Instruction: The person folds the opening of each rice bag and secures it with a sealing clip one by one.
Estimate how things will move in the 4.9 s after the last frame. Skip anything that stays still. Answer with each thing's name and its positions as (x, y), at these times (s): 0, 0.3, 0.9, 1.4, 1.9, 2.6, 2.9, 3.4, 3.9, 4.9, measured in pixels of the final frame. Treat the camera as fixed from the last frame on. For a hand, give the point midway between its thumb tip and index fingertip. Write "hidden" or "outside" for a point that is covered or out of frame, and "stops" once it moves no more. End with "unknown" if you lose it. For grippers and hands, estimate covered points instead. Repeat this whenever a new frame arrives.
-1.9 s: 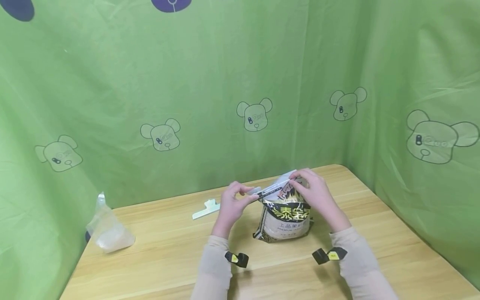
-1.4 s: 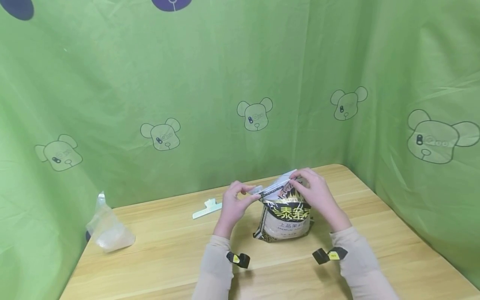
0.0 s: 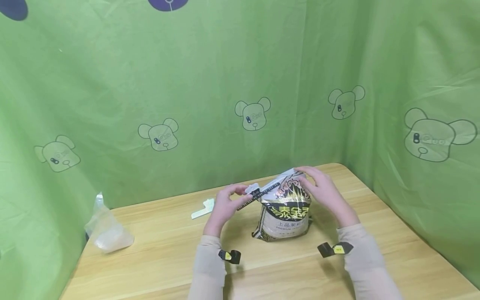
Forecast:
printed rice bag: (283, 211) (283, 210) (282, 209) (281, 209) (282, 207) (292, 215) (291, 215) (302, 215) (306, 215) (297, 218)
left hand: (262, 191) (262, 191) (265, 189) (269, 189) (276, 189) (282, 189) (283, 189) (286, 190) (286, 189) (268, 186)

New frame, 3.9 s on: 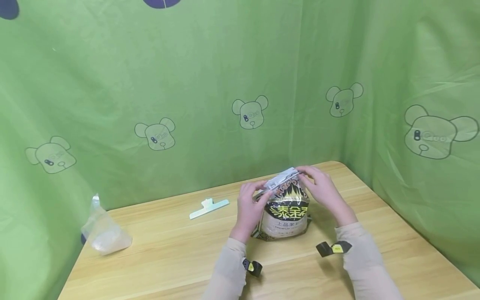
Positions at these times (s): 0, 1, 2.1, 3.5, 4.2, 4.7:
printed rice bag: (286, 209) (276, 210) stops
left hand: (281, 186) (264, 184) (207, 178) (163, 201) (128, 207) (109, 213)
right hand: (309, 171) (310, 169) (320, 160) (281, 182) (260, 201) (240, 218)

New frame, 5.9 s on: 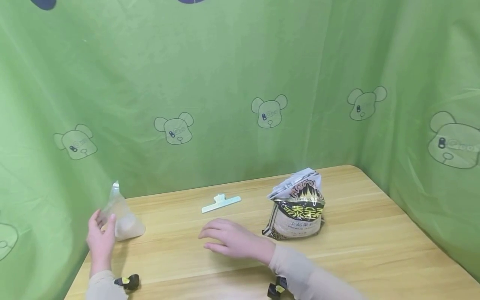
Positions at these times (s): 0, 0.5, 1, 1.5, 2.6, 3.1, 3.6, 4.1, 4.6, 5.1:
small clear bag of rice: (122, 217) (121, 218) (122, 219) (123, 219) (139, 212) (149, 207) (157, 203) (168, 202) (179, 203) (191, 204)
left hand: (117, 210) (117, 213) (119, 215) (122, 215) (139, 207) (149, 202) (157, 200) (168, 198) (179, 198) (189, 199)
right hand: (214, 240) (202, 236) (195, 234) (186, 236) (174, 227) (176, 224) (182, 221) (192, 219) (202, 221) (213, 222)

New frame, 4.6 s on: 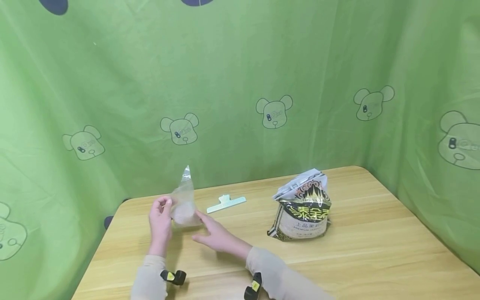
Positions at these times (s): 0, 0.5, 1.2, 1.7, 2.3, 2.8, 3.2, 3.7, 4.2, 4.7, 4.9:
small clear bag of rice: (185, 203) (196, 204) (210, 209) (219, 211) (227, 212) (234, 211) (241, 210) (247, 209) stops
left hand: (184, 198) (195, 199) (209, 203) (218, 205) (225, 206) (233, 206) (239, 205) (245, 202) stops
right hand: (207, 221) (218, 222) (233, 226) (243, 227) (252, 228) (259, 227) (265, 226) (270, 224) (270, 223) (264, 208) (260, 200)

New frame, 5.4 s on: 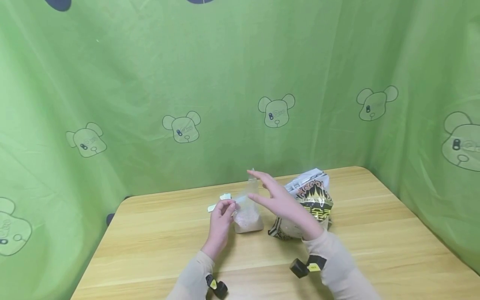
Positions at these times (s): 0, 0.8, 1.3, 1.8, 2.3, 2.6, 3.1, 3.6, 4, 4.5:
left hand: (247, 203) (247, 203) (247, 203) (247, 203) (246, 197) (252, 197) (262, 195) (262, 197) (262, 197) (258, 201)
right hand: (260, 181) (264, 181) (262, 187) (264, 189) stops

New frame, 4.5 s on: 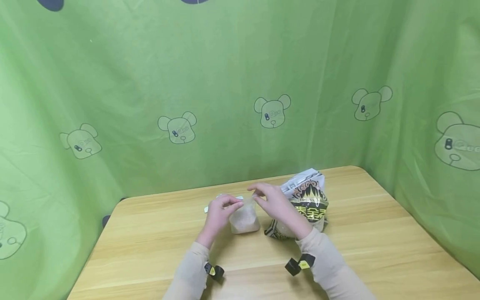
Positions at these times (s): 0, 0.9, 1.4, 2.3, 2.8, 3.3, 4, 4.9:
pale green sealing clip: (239, 197) (239, 197) (239, 197) (239, 197) (239, 197) (239, 197) (225, 201) (224, 202)
left hand: (254, 202) (249, 205) (248, 206) (242, 203) (235, 192) (230, 191) (232, 199) (231, 202)

